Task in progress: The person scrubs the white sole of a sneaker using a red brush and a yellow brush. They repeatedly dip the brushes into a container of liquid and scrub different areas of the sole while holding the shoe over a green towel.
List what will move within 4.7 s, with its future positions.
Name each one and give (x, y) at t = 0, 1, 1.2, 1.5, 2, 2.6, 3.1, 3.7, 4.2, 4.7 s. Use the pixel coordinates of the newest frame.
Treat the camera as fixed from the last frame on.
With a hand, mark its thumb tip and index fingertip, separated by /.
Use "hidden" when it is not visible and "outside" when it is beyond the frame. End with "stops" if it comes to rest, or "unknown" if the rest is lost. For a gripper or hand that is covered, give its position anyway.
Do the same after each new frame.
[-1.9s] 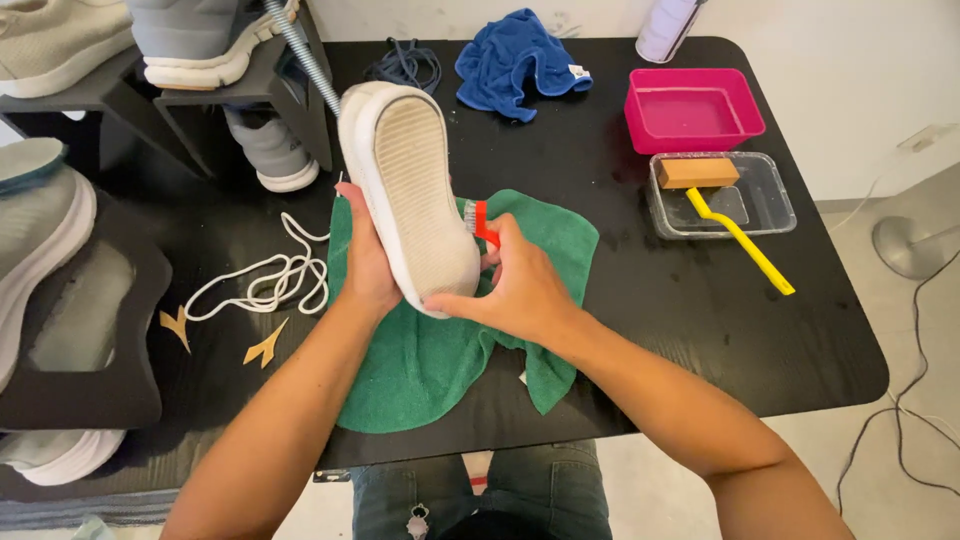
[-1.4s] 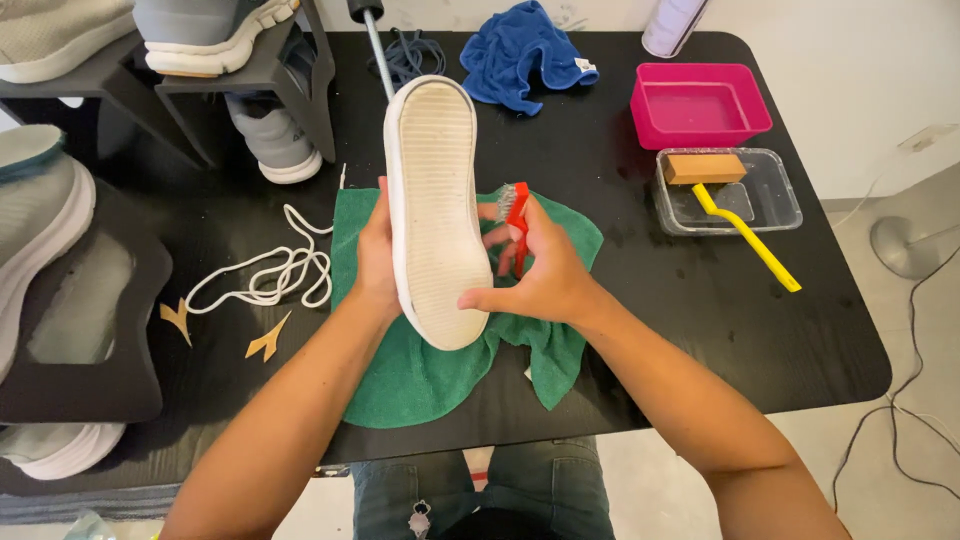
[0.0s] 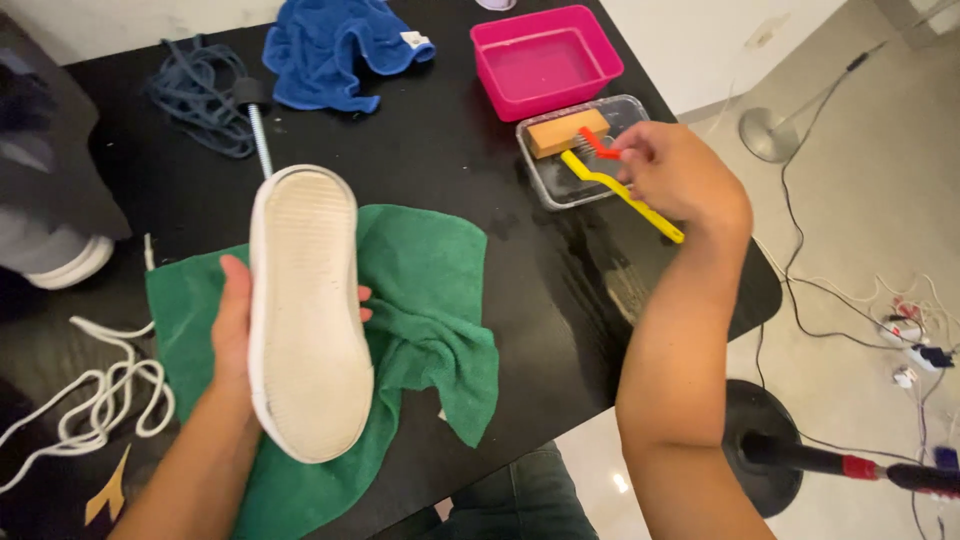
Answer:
white sneaker with shoe tree: (309, 312) (310, 318) (310, 316) (270, 322) (234, 348) (250, 340) (278, 326) (284, 329) (277, 331) (290, 332)
small red brush: (602, 147) (416, 158) (362, 222) (327, 262) (320, 283) (329, 271) (335, 248) (340, 272) (334, 257) (342, 239)
left hand: (224, 262)/(343, 258) (245, 252)/(318, 252) (253, 255)/(315, 247) (233, 246)/(287, 257) (243, 262)/(265, 286) (258, 262)/(278, 279) (265, 254)/(279, 267) (265, 264)/(273, 273) (265, 262)/(278, 271) (273, 261)/(285, 268)
right hand: (633, 150)/(613, 159) (444, 166)/(423, 162) (351, 230)/(361, 225) (319, 274)/(372, 277) (311, 297)/(365, 298) (312, 287)/(368, 288) (324, 257)/(383, 266) (321, 280)/(383, 282) (312, 268)/(372, 274) (327, 251)/(387, 260)

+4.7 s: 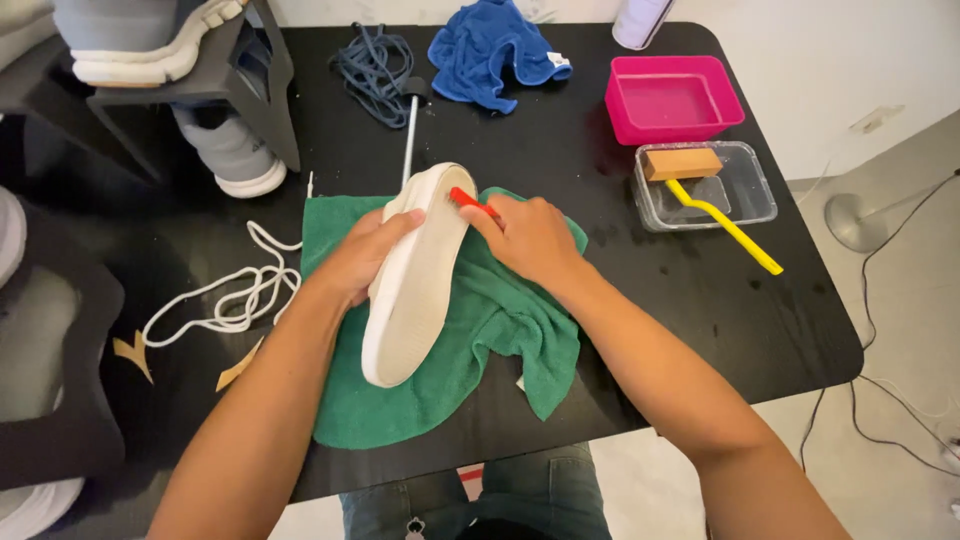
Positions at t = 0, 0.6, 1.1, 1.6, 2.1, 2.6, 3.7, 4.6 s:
small red brush: (477, 207) (468, 214) (472, 200) (482, 212) (484, 235) (477, 234) (495, 217) (487, 228)
right hand: (464, 214)/(507, 235) (451, 221)/(492, 236) (461, 209)/(500, 230) (470, 212)/(514, 236) (470, 237)/(515, 256) (467, 235)/(507, 259) (486, 216)/(528, 248) (474, 224)/(517, 250)

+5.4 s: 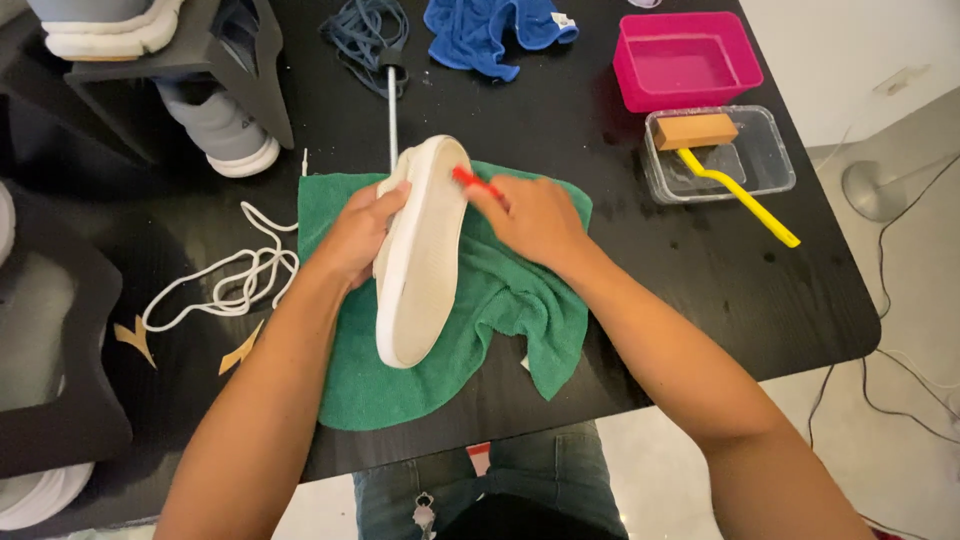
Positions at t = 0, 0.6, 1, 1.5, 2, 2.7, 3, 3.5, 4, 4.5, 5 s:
white sneaker with shoe tree: (422, 251) (418, 257) (417, 254) (417, 241) (429, 222) (433, 190) (414, 187) (408, 174) (411, 183) (414, 183) (401, 173)
small red brush: (478, 185) (478, 216) (481, 204) (508, 158) (485, 171) (478, 201) (446, 221) (409, 249) (424, 203) (428, 178) (424, 203)
left hand: (411, 184)/(425, 191) (409, 191)/(419, 195) (404, 188)/(414, 194) (404, 177)/(414, 196) (404, 156)/(446, 166) (404, 130)/(444, 137) (395, 133)/(430, 136) (354, 130)/(416, 128) (384, 132)/(431, 142) (394, 138)/(425, 141) (373, 128)/(416, 132)
right hand: (467, 191)/(510, 218) (466, 221)/(514, 238) (468, 205)/(516, 230) (529, 172)/(519, 148) (518, 194)/(495, 173) (493, 217)/(469, 188) (460, 258)/(442, 232) (427, 294)/(411, 274) (442, 250)/(427, 216) (445, 233)/(430, 187) (442, 252)/(427, 221)

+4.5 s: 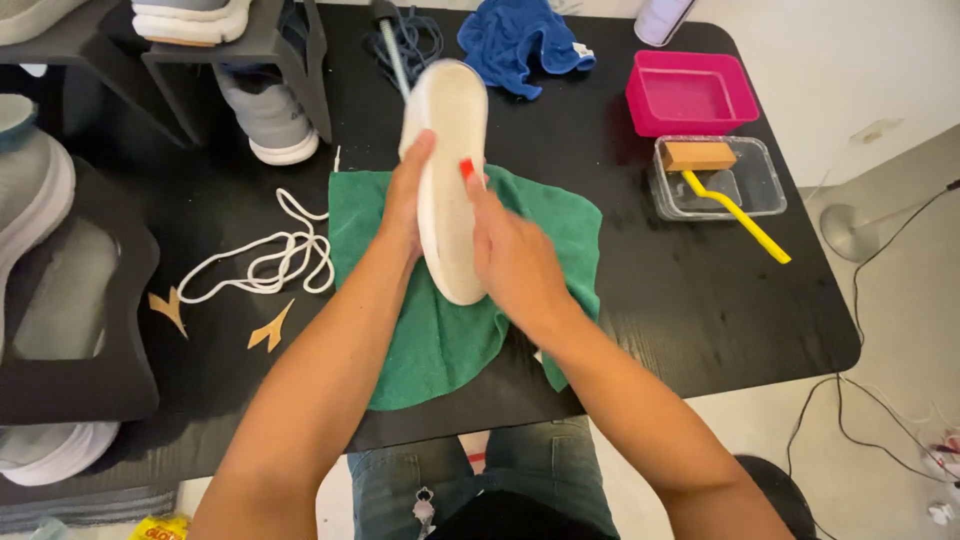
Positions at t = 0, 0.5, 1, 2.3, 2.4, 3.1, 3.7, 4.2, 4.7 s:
white sneaker with shoe tree: (447, 180) (436, 170) (434, 168) (458, 209) (460, 219) (457, 205) (461, 210) (460, 207) (454, 207)
small red brush: (468, 172) (463, 194) (463, 181) (463, 248) (466, 252) (462, 241) (458, 227) (446, 226) (444, 225)
left hand: (436, 136)/(458, 144) (418, 126)/(451, 135) (426, 126)/(440, 142) (489, 155)/(489, 185) (488, 161)/(487, 187) (488, 146)/(487, 180) (500, 149)/(499, 188) (494, 143)/(494, 174) (486, 147)/(486, 176)
right hand: (480, 222)/(468, 181) (476, 239)/(463, 212) (467, 212)/(456, 193) (496, 271)/(464, 255) (495, 271)/(461, 253) (495, 267)/(462, 246) (489, 253)/(456, 232) (474, 257)/(445, 233) (480, 253)/(445, 230)

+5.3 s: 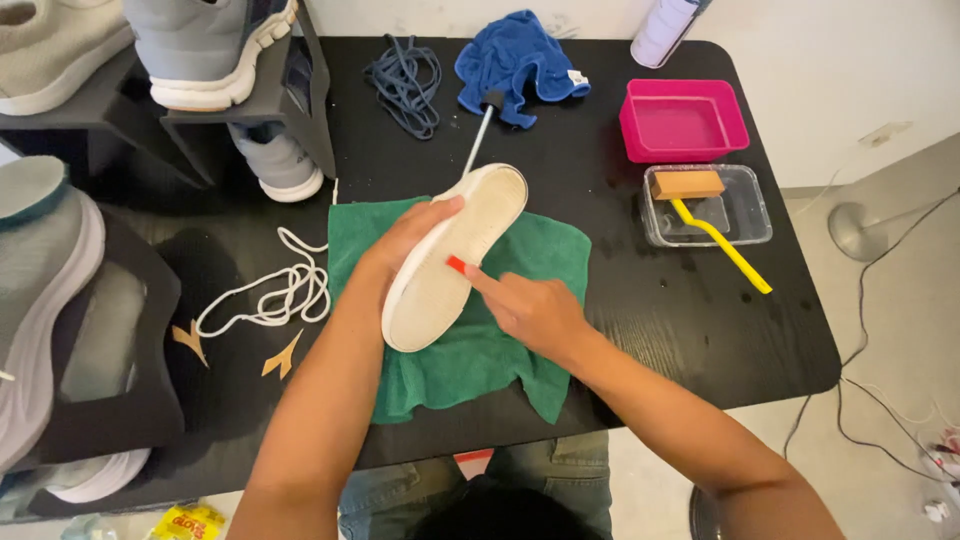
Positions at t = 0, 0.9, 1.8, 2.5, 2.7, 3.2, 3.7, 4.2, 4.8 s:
white sneaker with shoe tree: (450, 258) (443, 259) (442, 238) (436, 249) (435, 263) (438, 267) (430, 268) (428, 271) (435, 250)
small red brush: (459, 267) (458, 250) (508, 199) (475, 214) (483, 246) (476, 250) (456, 233) (459, 244) (467, 207)
left hand: (477, 207)/(477, 232) (474, 205)/(474, 219) (453, 186)/(463, 195) (451, 195)/(451, 197) (453, 194)/(463, 210) (459, 218)/(466, 215) (462, 217)/(459, 214) (462, 218)/(456, 213) (440, 194)/(441, 192)
right hand: (490, 285)/(461, 270) (488, 270)/(456, 252) (526, 222)/(519, 204) (482, 234)/(473, 227) (486, 263)/(481, 246) (496, 273)/(484, 261) (478, 260)/(456, 237) (476, 270)/(463, 261) (473, 236)/(467, 225)

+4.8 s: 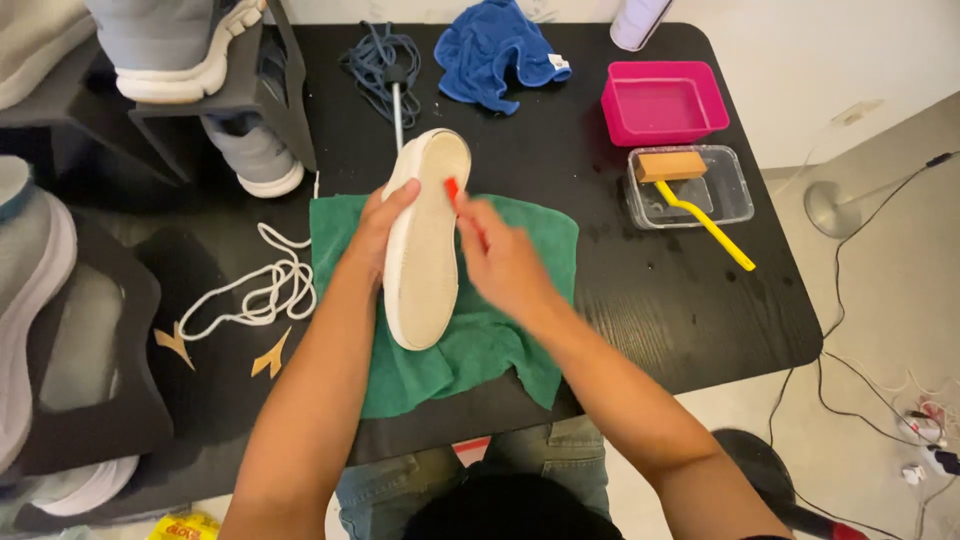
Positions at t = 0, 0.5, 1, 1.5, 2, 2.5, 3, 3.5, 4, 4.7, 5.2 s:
white sneaker with shoe tree: (423, 240) (428, 238) (420, 226) (419, 225) (417, 224) (413, 216) (417, 224) stops
small red brush: (454, 195) (460, 213) (453, 231) (451, 215) (446, 194) (441, 186) (438, 181) (437, 186) (438, 197) (454, 224) (455, 221)
left hand: (426, 183)/(427, 181) (426, 180)/(425, 174) (411, 174)/(409, 169) (406, 179)/(402, 169) (409, 178)/(402, 166) (401, 174)/(394, 156) (407, 177)/(398, 163) (402, 179)/(397, 165) (402, 178)/(398, 164) (406, 184)/(406, 165) (409, 185)/(404, 164)
right hand: (461, 224)/(455, 214) (461, 233)/(454, 228) (461, 262)/(451, 249) (459, 246)/(447, 233) (454, 226)/(443, 215) (450, 220)/(439, 206) (451, 215)/(438, 202) (445, 214)/(432, 201) (438, 219)/(427, 203) (453, 244)/(444, 227) (455, 240)/(447, 224)

